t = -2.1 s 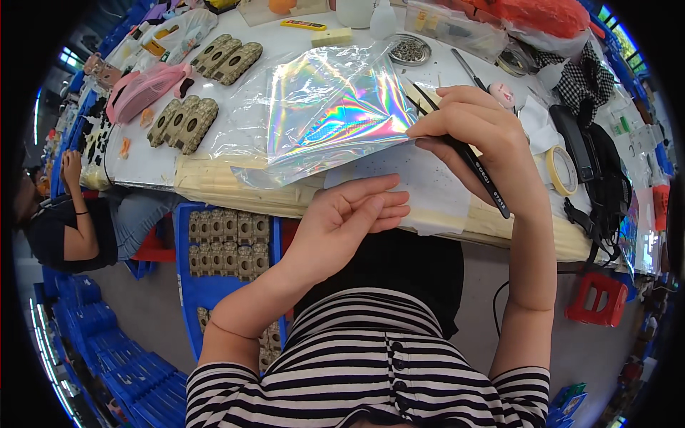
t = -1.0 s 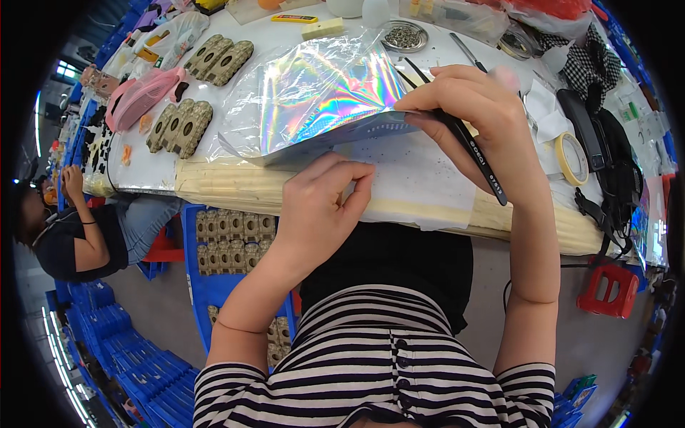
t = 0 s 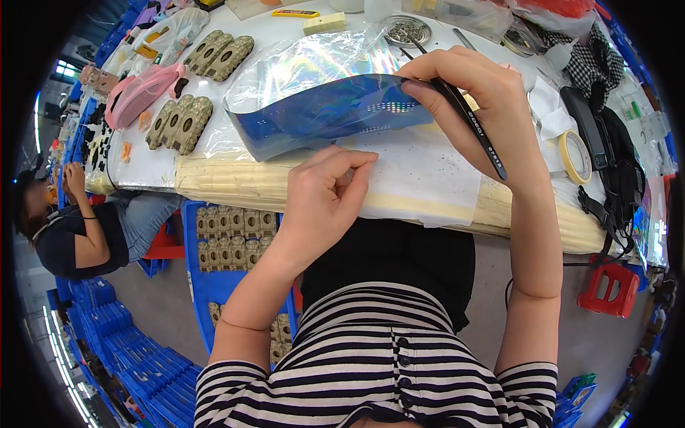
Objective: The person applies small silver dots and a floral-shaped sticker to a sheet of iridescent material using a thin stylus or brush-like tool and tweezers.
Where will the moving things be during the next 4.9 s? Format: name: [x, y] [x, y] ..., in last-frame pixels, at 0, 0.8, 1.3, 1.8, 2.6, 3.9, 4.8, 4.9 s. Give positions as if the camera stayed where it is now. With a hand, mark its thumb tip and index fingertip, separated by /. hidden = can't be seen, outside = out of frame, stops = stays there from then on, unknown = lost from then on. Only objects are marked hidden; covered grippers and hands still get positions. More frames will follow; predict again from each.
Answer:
black tweezers: [460, 107] [458, 96] [456, 101] [449, 96] [430, 157] [422, 162] [429, 168] [429, 168]
left hand: [365, 170]/[371, 159] [352, 160]/[362, 149] [365, 166]/[373, 160] [342, 120]/[340, 53] [340, 111]/[355, 89] [343, 123]/[362, 97] stops
right hand: [409, 89]/[411, 76] [409, 73]/[405, 58] [408, 81]/[403, 66] [404, 79]/[398, 66] [388, 165]/[395, 104] [382, 162]/[371, 135] [384, 161]/[375, 139] [384, 161]/[376, 139]

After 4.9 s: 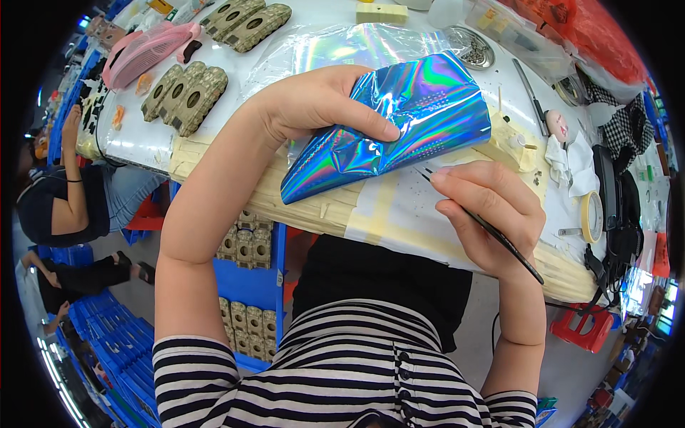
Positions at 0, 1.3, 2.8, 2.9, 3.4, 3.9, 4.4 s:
iridescent sticker sheet: [385, 113] [386, 117] [385, 118] [386, 117] [389, 119] [381, 114] [371, 94]
black tweezers: [484, 225] [480, 219] [470, 221] [456, 221] [447, 219] [432, 232] [418, 220]
left hand: [395, 140]/[412, 113] [403, 140]/[415, 123] [396, 156]/[413, 115] [399, 155]/[413, 114] [399, 156]/[414, 113] [369, 141]/[383, 99] [352, 127]/[368, 91]
right hand: [434, 201]/[436, 179] [432, 198]/[434, 176] [433, 204]/[444, 187] [424, 203]/[435, 190] [417, 204]/[423, 193] [411, 211]/[422, 202] [401, 203]/[428, 211]

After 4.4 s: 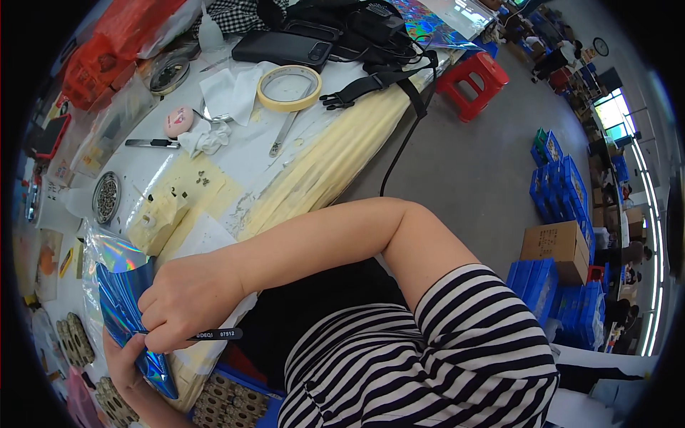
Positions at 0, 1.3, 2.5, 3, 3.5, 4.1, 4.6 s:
iridescent sticker sheet: [124, 305] [133, 312] [134, 315] stops
black tweezers: [190, 336] [192, 325] [193, 326] [190, 326] [191, 325] [195, 327] [196, 323]
left hand: [139, 336]/[126, 298] [152, 328]/[138, 285] stops
right hand: [178, 343]/[180, 332] [193, 342]/[175, 331] [195, 343]/[175, 332] [181, 327]/[159, 332] [179, 324]/[159, 329] [182, 326]/[166, 329] [189, 323]/[162, 322]

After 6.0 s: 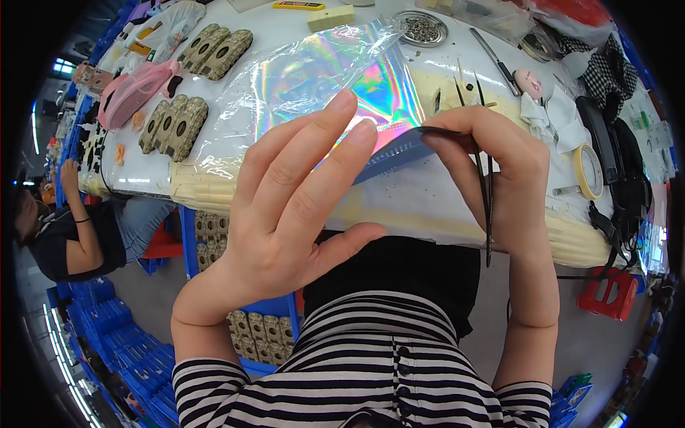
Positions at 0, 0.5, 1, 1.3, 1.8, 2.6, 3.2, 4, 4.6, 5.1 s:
iridescent sticker sheet: [348, 107] [332, 103] [330, 104] [326, 114] [326, 122] [326, 123] [336, 144] [318, 110] [332, 101] [338, 122]
black tweezers: [482, 166] [463, 116] [459, 117] [461, 126] [472, 131] [488, 187] [497, 219] [517, 218] [606, 322] [553, 246]
left hand: [372, 223]/[371, 126] [326, 194]/[251, 93] [353, 187]/[329, 118] [379, 210]/[382, 204] outside [348, 214]/[331, 157] [353, 214]/[361, 196] [336, 188]/[338, 162] [330, 154]/[325, 153] [349, 190]/[356, 166]
right hand: [434, 137]/[435, 123] [410, 80]/[420, 71] [410, 79]/[419, 71] [415, 86]/[421, 76] [422, 93]/[426, 82] [442, 159]/[441, 141] [451, 242]/[468, 179] [493, 259]/[489, 180] outside/[532, 404] [621, 298]/[537, 170]

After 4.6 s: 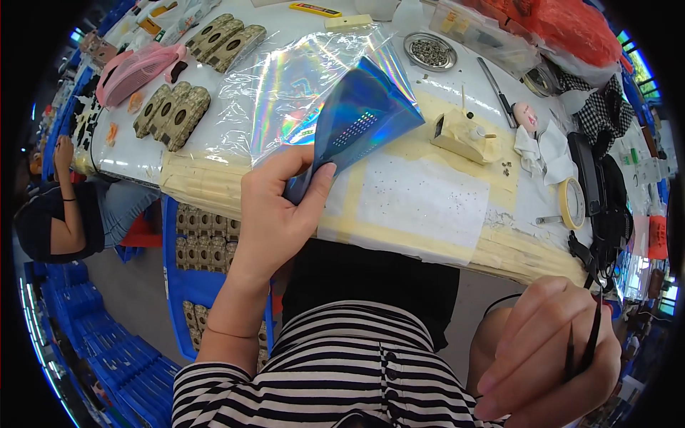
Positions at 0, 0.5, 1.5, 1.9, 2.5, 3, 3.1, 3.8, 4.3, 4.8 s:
iridescent sticker sheet: [340, 112] [341, 134] [345, 137] [346, 140] [347, 141] [343, 125] [349, 118] [355, 127] stops
black tweezers: [583, 337] [537, 271] [449, 155] [443, 160] [440, 163] [527, 194] [501, 212] [445, 175] stops
left hand: [331, 164]/[326, 163] [344, 202]/[354, 179] [360, 209]/[366, 192] [362, 214]/[370, 193] [361, 215]/[371, 192] [349, 170]/[349, 160] [348, 164]/[338, 163] [353, 164]/[351, 162] stops
right hand: outside/[518, 407] [597, 318]/[527, 201] [391, 183]/[393, 167] [389, 181]/[394, 172] [389, 182]/[393, 173] [503, 193]/[495, 162] [458, 210]/[462, 184] [397, 169]/[393, 160] stops

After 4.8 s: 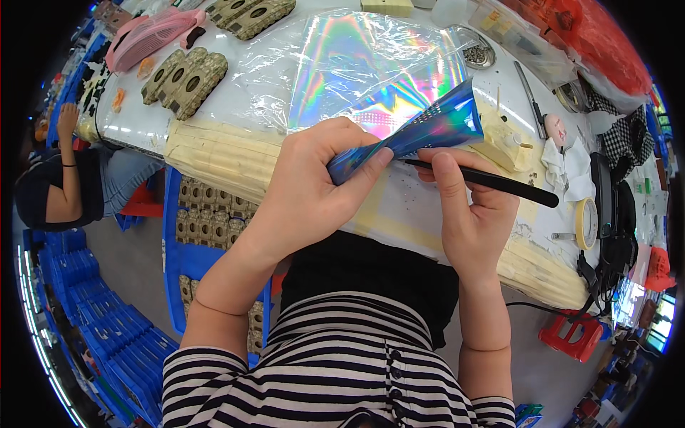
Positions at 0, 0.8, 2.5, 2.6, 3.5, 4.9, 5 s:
black tweezers: [479, 178] [477, 189] [437, 234] [441, 236] [483, 217] [470, 198] [472, 198]
left hand: [385, 157]/[380, 152] [379, 144]/[375, 151] [378, 132]/[378, 146] [378, 132]/[378, 145] [375, 138]/[372, 134] [375, 136]/[376, 142] [374, 136]/[373, 145]
right hand: [430, 161]/[428, 156] [424, 172]/[425, 158] [403, 205]/[406, 180] [406, 206]/[411, 182] [430, 197]/[439, 175] [423, 177]/[426, 160] [425, 179]/[428, 162]

